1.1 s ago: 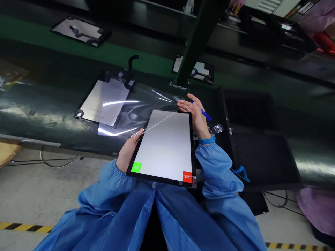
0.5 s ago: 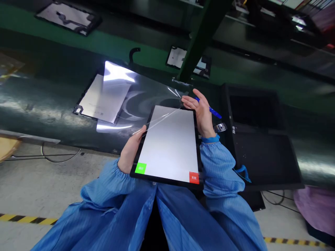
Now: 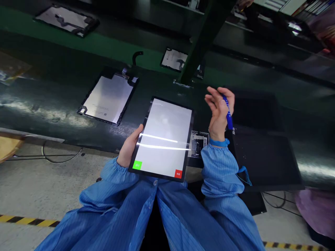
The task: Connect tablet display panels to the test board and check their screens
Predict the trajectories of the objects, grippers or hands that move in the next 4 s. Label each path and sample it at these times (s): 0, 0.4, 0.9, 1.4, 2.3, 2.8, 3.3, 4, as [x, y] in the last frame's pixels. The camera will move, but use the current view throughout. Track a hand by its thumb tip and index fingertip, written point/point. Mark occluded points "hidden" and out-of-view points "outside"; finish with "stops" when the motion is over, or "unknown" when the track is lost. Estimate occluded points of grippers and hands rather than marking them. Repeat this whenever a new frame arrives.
tablet display panel: [163, 139] [162, 139] [155, 139] [139, 136] [142, 135] [159, 136] [176, 137] [239, 71]
blue pen: [228, 113] [170, 143] [216, 146] [207, 145] [187, 142] [217, 142] [240, 112] [271, 72]
clear protective film: [163, 139] [161, 139] [157, 136] [144, 133] [144, 133] [166, 134] [190, 135] hidden
left hand: [144, 127]/[158, 129] [144, 125]/[157, 126] [137, 129]/[146, 126] [121, 129]/[130, 124] [122, 127]/[132, 120] unknown
right hand: [222, 99]/[220, 92] [155, 147]/[154, 131] [209, 133]/[206, 130] [202, 137]/[198, 136] [186, 140]/[190, 136] [215, 135]/[221, 123] unknown

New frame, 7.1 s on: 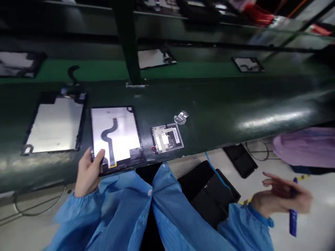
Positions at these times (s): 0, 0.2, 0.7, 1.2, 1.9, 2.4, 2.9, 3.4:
tablet display panel: [117, 137] [124, 136] [123, 132] stops
blue pen: hidden [219, 164] [150, 151] [152, 147] [128, 122] [166, 131] [170, 138] [169, 138]
left hand: [108, 147]/[105, 143] [110, 148]/[99, 136] [102, 147]/[103, 134] [103, 147]/[104, 135] [101, 138]/[105, 130] [140, 136]/[142, 135] [148, 138]/[150, 138] [149, 140]/[150, 138]

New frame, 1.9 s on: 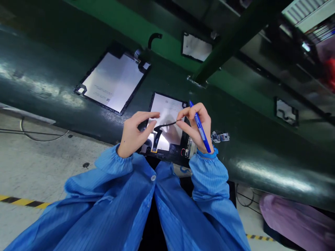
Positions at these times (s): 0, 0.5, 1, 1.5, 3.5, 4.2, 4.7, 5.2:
tablet display panel: [167, 125] [167, 125] [167, 125] [167, 125] [213, 135] [153, 128] [155, 130] [169, 134]
blue pen: [199, 127] [216, 149] [205, 153] [205, 153] [242, 154] [217, 158] [210, 154] [201, 161]
clear protective film: hidden hidden hidden hidden [216, 135] [154, 128] [156, 130] [171, 135]
left hand: [157, 123]/[161, 117] [186, 139]/[187, 138] [183, 141]/[184, 142] [183, 142]/[185, 142] [199, 148]/[206, 157] [138, 113]/[144, 111] [136, 119]/[137, 121] [148, 121]/[161, 124]
right hand: [176, 121]/[190, 119] [200, 137]/[204, 137] [197, 138]/[197, 138] [196, 138]/[196, 138] [227, 142]/[230, 122] [213, 143]/[212, 141] [206, 143]/[204, 147] [186, 152]/[211, 128]

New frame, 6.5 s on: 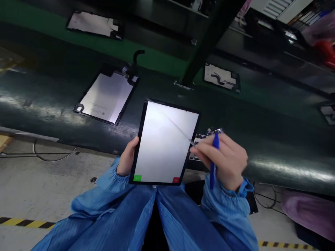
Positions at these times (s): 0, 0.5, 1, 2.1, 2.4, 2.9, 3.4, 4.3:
tablet display panel: [164, 144] [165, 143] [169, 145] [167, 147] [169, 147] [160, 141] [159, 140] [146, 137]
blue pen: [214, 160] [237, 187] [229, 117] [208, 112] [209, 112] [218, 124] [174, 157] [206, 148]
clear protective film: [166, 139] [164, 158] [166, 144] [140, 113] [139, 109] [160, 142] [159, 141] [152, 134]
left hand: [141, 134]/[151, 137] [134, 137]/[144, 142] [153, 137]/[162, 139] [148, 127]/[154, 125] [151, 126]/[158, 125] [143, 127]/[154, 127] [142, 126]/[153, 127] [128, 124]/[139, 123]
right hand: [192, 145]/[196, 147] [211, 174]/[207, 175] [195, 108]/[202, 96] [200, 98]/[191, 95] [200, 99]/[191, 95] [199, 114]/[201, 97] [165, 147]/[165, 144] [200, 139]/[197, 138]

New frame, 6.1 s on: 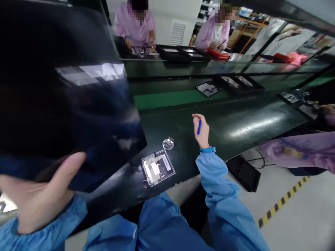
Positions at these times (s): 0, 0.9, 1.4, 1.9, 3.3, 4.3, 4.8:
tablet display panel: hidden [149, 89] [96, 101] stops
tablet display panel: [245, 82] [245, 82] [245, 82] [245, 82] [245, 82] [231, 80] [260, 115]
tablet display panel: [230, 82] [230, 82] [230, 82] [230, 82] [230, 82] [219, 83] [233, 117]
black two-compartment tray: [238, 83] [238, 83] [238, 83] [238, 83] [238, 83] [225, 85] [241, 121]
blue pen: [199, 126] [190, 124] [187, 116] [187, 117] [191, 109] [238, 102] [215, 150]
right hand: [194, 119]/[193, 115] [190, 117]/[190, 115] [183, 112]/[184, 105] [184, 112]/[185, 107] [192, 105]/[192, 103] [233, 97]/[237, 96] [216, 144]/[218, 147]

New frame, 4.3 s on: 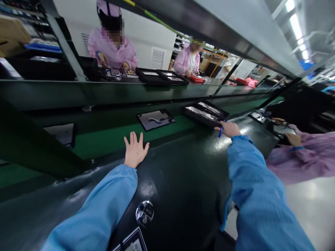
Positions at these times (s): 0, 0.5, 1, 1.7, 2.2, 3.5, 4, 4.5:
tablet display panel: [211, 109] [276, 183] outside outside outside outside stops
tablet display panel: [200, 114] [222, 174] [210, 195] [177, 190] [162, 179] [121, 211] stops
black two-compartment tray: [206, 114] [261, 195] outside [208, 250] [190, 217] [140, 244] stops
blue pen: [221, 130] [207, 204] outside outside outside outside outside outside
left hand: [147, 143]/[141, 133] [154, 148]/[144, 137] [181, 187]/[178, 168] [197, 224]/[191, 202] [195, 220]/[197, 205] outside outside unknown
right hand: [216, 126]/[218, 124] [208, 195]/[210, 198] [306, 250]/[304, 245] outside outside/[221, 244] outside outside outside

